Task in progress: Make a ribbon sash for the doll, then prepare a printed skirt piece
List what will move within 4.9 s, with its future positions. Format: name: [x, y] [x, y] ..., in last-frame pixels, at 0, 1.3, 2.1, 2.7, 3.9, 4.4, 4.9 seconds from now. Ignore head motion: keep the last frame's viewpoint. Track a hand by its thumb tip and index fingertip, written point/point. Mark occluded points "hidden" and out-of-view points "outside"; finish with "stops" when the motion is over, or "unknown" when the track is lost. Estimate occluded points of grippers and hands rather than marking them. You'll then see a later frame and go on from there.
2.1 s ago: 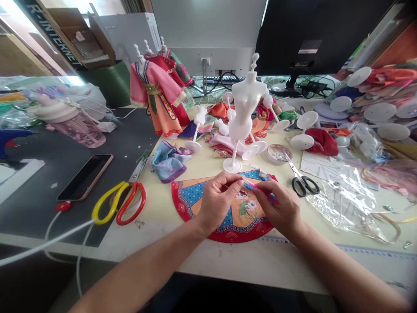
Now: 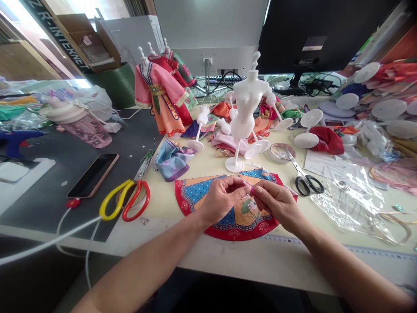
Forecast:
pink craft knife: [259, 194] [269, 187] stops
left hand: [251, 187]/[251, 189] [191, 173]/[201, 163] [194, 173]/[202, 162] [198, 170]/[202, 155] [207, 171]/[215, 158] [205, 167]/[206, 151] [198, 166]/[201, 159]
right hand: [254, 189]/[254, 198] [262, 190]/[260, 182] [261, 189]/[258, 183] stops

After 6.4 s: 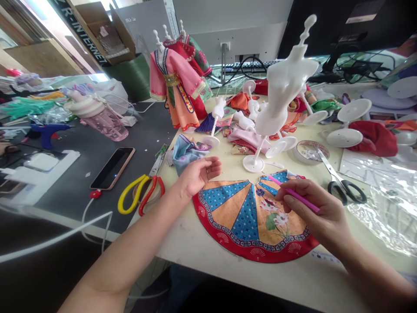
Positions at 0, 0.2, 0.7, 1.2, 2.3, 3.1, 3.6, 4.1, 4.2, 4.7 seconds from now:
pink craft knife: [296, 195] [296, 195] [295, 195] [295, 196] [294, 195] [290, 214] [278, 219] stops
left hand: [211, 164]/[217, 159] [211, 164]/[217, 158] [212, 156]/[215, 161] [223, 173]/[225, 175] [221, 170]/[222, 175] [244, 185]/[238, 185] [247, 186]/[242, 188] [247, 186]/[242, 188] [247, 186]/[243, 188] [244, 184]/[241, 186]
right hand: [285, 196]/[280, 189] [285, 196]/[280, 189] [285, 197]/[280, 191] [285, 197]/[280, 190] [287, 198]/[281, 191] [286, 219]/[274, 210] [280, 227]/[267, 219] [279, 224]/[266, 216] stops

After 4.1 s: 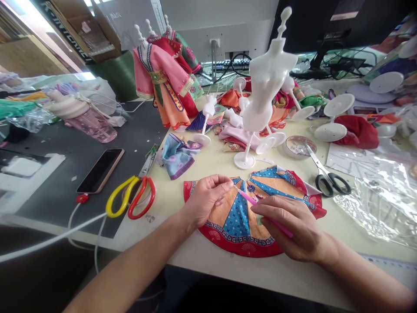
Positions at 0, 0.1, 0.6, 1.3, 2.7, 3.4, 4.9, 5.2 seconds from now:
pink craft knife: [264, 211] [264, 211] [264, 213] [263, 224] [289, 203] [276, 234] [261, 272] [261, 272]
printed skirt piece with red border: [246, 210] [246, 210] [246, 210] [246, 210] [252, 208] [255, 202] stops
left hand: [235, 183]/[231, 185] [235, 183]/[232, 185] [233, 181]/[230, 183] [190, 206]/[193, 205] [206, 225]/[210, 217] [205, 229]/[209, 221] [227, 255]/[230, 245] [227, 255]/[231, 244]
right hand: [266, 219]/[253, 211] [267, 219]/[254, 212] [267, 218]/[254, 211] [267, 230]/[251, 221] [302, 213]/[282, 209] [282, 246]/[265, 243] [272, 288]/[261, 285] [273, 288]/[259, 282]

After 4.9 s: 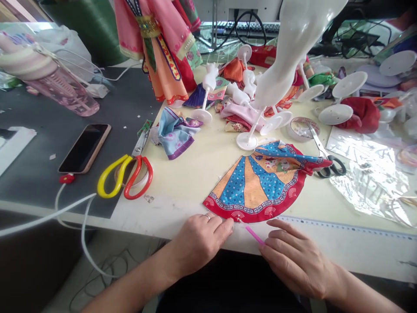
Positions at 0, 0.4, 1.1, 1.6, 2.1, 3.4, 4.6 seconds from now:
pink craft knife: [262, 243] [261, 243] [260, 243] [260, 242] [260, 242] [263, 237] [264, 234]
left hand: [230, 230]/[232, 222] [230, 230]/[233, 220] [230, 230]/[233, 220] [231, 231]/[235, 218] [232, 231]/[238, 216] [231, 231]/[237, 217] [146, 173]/[124, 175]
right hand: [272, 256]/[261, 253] [272, 255]/[260, 251] [272, 258]/[259, 253] [274, 259]/[258, 253] [272, 257]/[258, 250] [277, 252]/[264, 250] [276, 247]/[264, 246]

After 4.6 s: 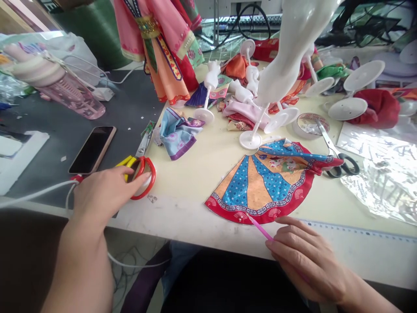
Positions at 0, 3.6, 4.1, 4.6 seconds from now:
pink craft knife: [268, 237] hidden hidden [333, 183]
scissors with yellow and red handles: [136, 163] [59, 151] stops

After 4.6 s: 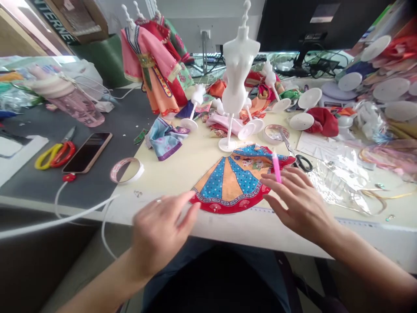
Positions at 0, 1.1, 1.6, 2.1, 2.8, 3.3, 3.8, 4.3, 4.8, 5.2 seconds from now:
pink craft knife: [278, 171] [257, 195] [257, 194] [256, 190] [238, 200] [246, 196] [240, 211] [216, 227] [217, 233] [221, 230]
left hand: [194, 203]/[195, 190] [163, 248]/[166, 253] [148, 235]/[153, 232] [158, 250]/[159, 254] [186, 202]/[191, 195] [182, 201]/[188, 194] [179, 204]/[185, 197] [181, 201]/[190, 184] [191, 201]/[196, 186] [195, 199]/[197, 197]
right hand: [269, 191]/[263, 181] [257, 206]/[246, 202] [258, 205]/[248, 201] [255, 205]/[244, 199] [241, 213]/[227, 206] [245, 209]/[234, 201] [238, 224]/[228, 209] [218, 233]/[203, 224] [218, 235]/[205, 228] [224, 232]/[210, 223]

